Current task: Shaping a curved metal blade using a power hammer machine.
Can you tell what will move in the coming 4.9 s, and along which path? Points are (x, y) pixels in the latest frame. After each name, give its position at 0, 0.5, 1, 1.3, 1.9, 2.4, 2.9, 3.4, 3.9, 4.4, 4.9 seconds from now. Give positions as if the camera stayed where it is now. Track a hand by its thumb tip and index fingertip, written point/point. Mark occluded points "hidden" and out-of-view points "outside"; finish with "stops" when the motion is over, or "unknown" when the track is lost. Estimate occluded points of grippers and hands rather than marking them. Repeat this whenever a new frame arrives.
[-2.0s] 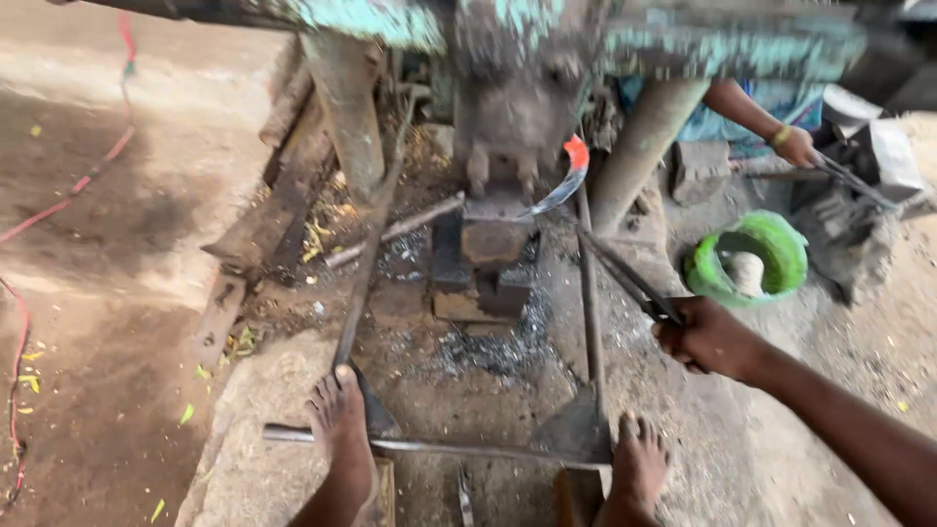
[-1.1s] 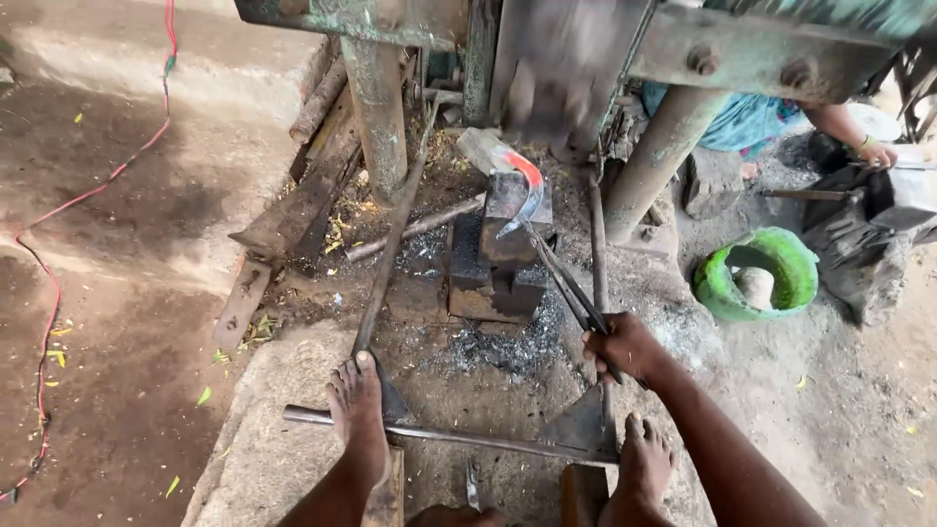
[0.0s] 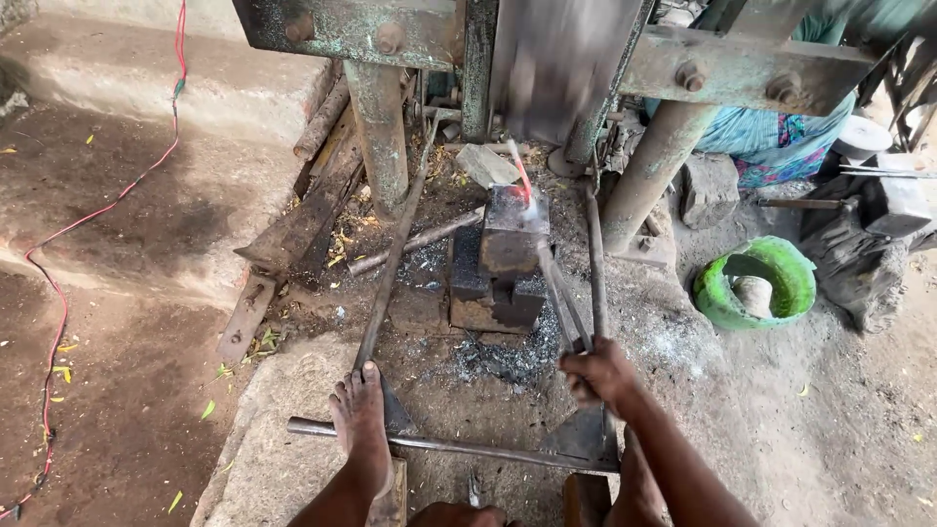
curved metal sickle blade: (527, 193) (522, 208) (527, 223) (528, 222) (516, 224) (528, 222) (524, 229) (522, 251) (518, 259) (509, 247) (509, 243)
long iron tongs: (565, 305) (565, 306) (573, 314) (570, 317) (563, 312) (566, 296) (572, 316) (585, 338) (586, 349) (567, 336) (562, 328)
left hand: (358, 410)/(368, 375) (370, 383)/(364, 371) (376, 382)/(370, 390) (380, 379)/(367, 368) (527, 442)/(510, 441) (581, 335)/(567, 337) (586, 354)/(579, 359) (606, 381)/(603, 387) (618, 389)/(608, 408) (595, 377)/(589, 384) (587, 370)/(584, 378)
right hand: (567, 365)/(569, 363) (559, 361)/(558, 358) (568, 357)/(565, 359) (569, 356)/(567, 350) (560, 351)/(567, 347) (563, 346)/(562, 345) (565, 364)/(569, 366) (587, 400)/(591, 400) (594, 421)/(590, 415) (567, 395)/(564, 402) (560, 387)/(557, 394)

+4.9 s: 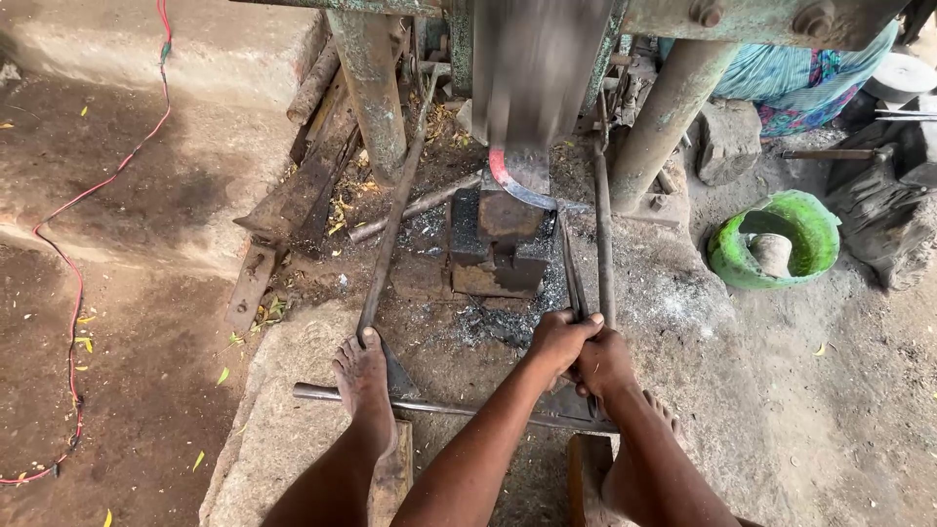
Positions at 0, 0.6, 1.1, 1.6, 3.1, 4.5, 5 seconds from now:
curved metal sickle blade: (517, 190) (520, 179) (520, 169) (511, 179) (532, 209) (529, 190) (527, 177)
long iron tongs: (574, 278) (569, 267) (563, 255) (565, 265) (612, 304) (555, 271) (554, 268)
left hand: (600, 320)/(597, 328) (591, 308)/(588, 315) (580, 293)/(575, 304) (589, 304)/(585, 317) (649, 343)/(641, 364) (570, 322)/(566, 331) (571, 302)/(561, 320)
right hand: (571, 338)/(569, 345) (564, 329)/(563, 335) (553, 313)/(550, 320) (562, 320)/(559, 334) (620, 376)/(622, 387) (535, 336)/(539, 347) (539, 320)/(535, 332)

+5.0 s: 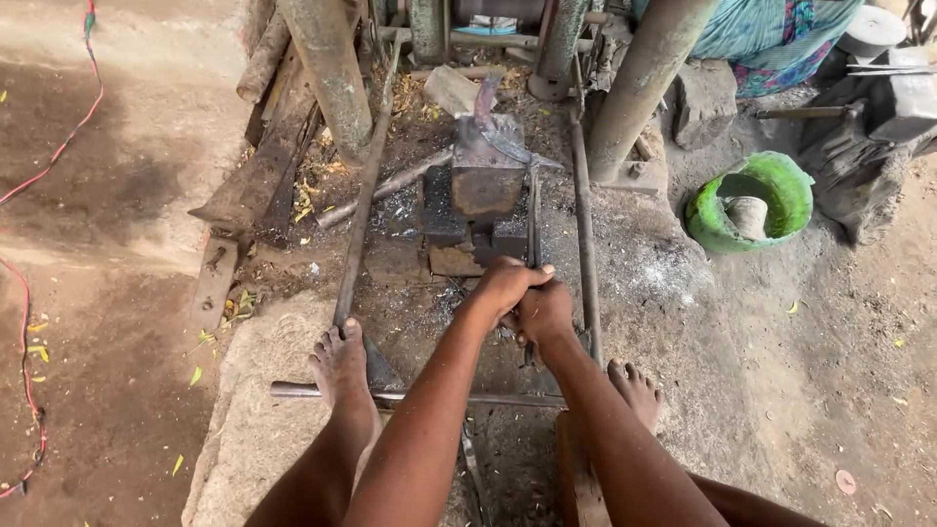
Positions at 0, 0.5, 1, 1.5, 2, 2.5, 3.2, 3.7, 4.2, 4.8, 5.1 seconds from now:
curved metal sickle blade: (502, 142) (508, 164) (511, 176) (499, 191) (496, 166) (485, 161) (484, 148) (493, 150) (495, 171) (492, 176) (489, 180)
long iron tongs: (533, 237) (559, 258) (589, 273) (598, 290) (572, 257) (555, 248) (544, 235) (549, 243) (561, 255) (579, 263) (582, 268)
left hand: (551, 271)/(542, 289) (580, 297)/(576, 309) (624, 308)/(614, 322) (642, 325)/(632, 340) (609, 294)/(599, 314) (585, 285)/(579, 303) (571, 273)/(563, 288) (573, 280)/(565, 295) (594, 287)/(588, 301) (620, 292)/(615, 312) (626, 295)/(620, 313)
right hand: (519, 290)/(516, 303) (555, 311)/(551, 329) (593, 335)/(595, 348) (619, 358)/(617, 362) (581, 322)/(582, 336) (555, 307)/(557, 322) (540, 293)/(541, 306) (539, 301)/(539, 315) (564, 310)/(567, 322) (593, 321)/(595, 335) (598, 327)/(599, 337)

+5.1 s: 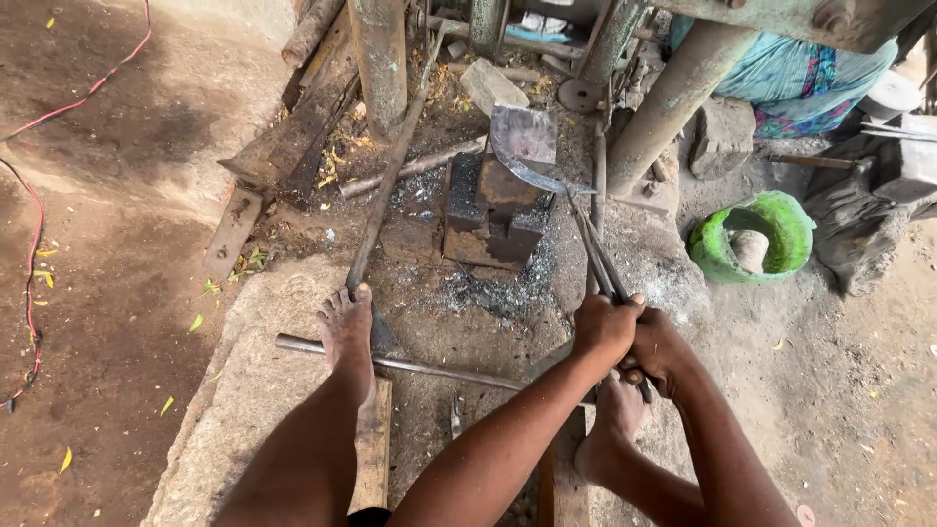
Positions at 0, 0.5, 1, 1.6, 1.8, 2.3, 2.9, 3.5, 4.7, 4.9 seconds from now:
curved metal sickle blade: (520, 170) (526, 187) (533, 174) (539, 155) (535, 143) (535, 131) (530, 129) (547, 160) (526, 158) (530, 154)
long iron tongs: (600, 266) (600, 292) (583, 273) (558, 252) (547, 241) (547, 225) (568, 226) (603, 253) (593, 256) (589, 248)
left hand: (641, 297)/(632, 315) (637, 332)/(623, 354) (608, 314)/(593, 335) (570, 291)/(557, 301) (557, 283)/(547, 290) (558, 259)/(544, 267) (584, 266)/(574, 280) (637, 290)/(626, 305) (626, 291)/(614, 310) (620, 281)/(609, 299)
right hand: (610, 325)/(611, 335) (608, 358)/(607, 371) (575, 333)/(574, 349) (536, 306)/(529, 317) (523, 293)/(515, 305) (521, 270)/(512, 285) (553, 279)/(550, 292) (603, 312)/(605, 326) (593, 316)/(594, 326) (587, 306)/(589, 319)

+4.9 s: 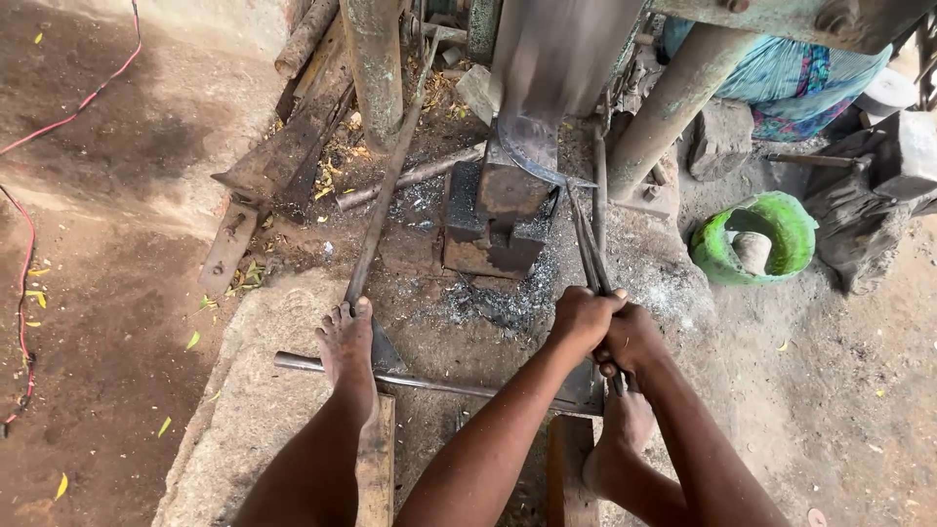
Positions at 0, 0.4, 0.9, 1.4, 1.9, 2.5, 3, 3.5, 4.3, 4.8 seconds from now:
curved metal sickle blade: (529, 165) (540, 157) (521, 153) (529, 168) (537, 183) (538, 189) (542, 162) (535, 147) (499, 156) (494, 115)
long iron tongs: (591, 261) (590, 243) (595, 256) (607, 267) (619, 281) (618, 296) (589, 255) (588, 251) (538, 264) (524, 248)
left hand: (624, 295)/(614, 313) (617, 278)/(609, 293) (628, 289)/(620, 309) (645, 304)/(636, 324) (662, 315)/(653, 336) (657, 338)/(647, 362) (615, 296)/(604, 315) (609, 293)/(596, 310) (566, 260)/(567, 281) (541, 276)/(530, 288)
right hand: (591, 321)/(594, 335) (583, 303)/(585, 314) (595, 315)/(594, 323) (610, 334)/(615, 345) (629, 349)/(632, 358) (627, 372)/(623, 383) (584, 314)/(583, 330) (578, 310)/(576, 322) (563, 310)/(555, 322) (520, 340)/(523, 344)

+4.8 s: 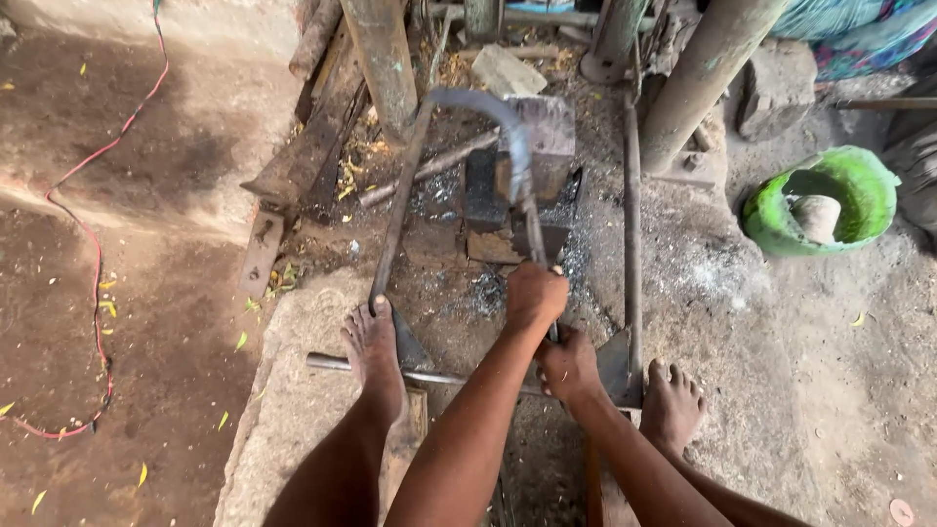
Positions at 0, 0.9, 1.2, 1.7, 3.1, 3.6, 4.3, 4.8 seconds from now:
curved metal sickle blade: (495, 108) (535, 166) (540, 132) (522, 152) (521, 190) (540, 187) (534, 161) (540, 145)
long iron tongs: (536, 246) (542, 247) (536, 235) (507, 235) (459, 291) (477, 282) (480, 254) (490, 243)
left hand: (556, 275)/(546, 288) (569, 263)/(556, 277) (560, 248)/(552, 260) (522, 257)/(525, 279) (458, 316)/(460, 334) (474, 311)/(473, 328) (485, 285)/(489, 291) (508, 271)/(512, 284)
right hand: (535, 344)/(539, 348) (548, 328)/(546, 338) (550, 318)/(549, 324) (513, 325)/(516, 320) (422, 386)/(429, 384) (435, 380)/(436, 377) (470, 332)/(472, 337) (492, 323)/(493, 329)

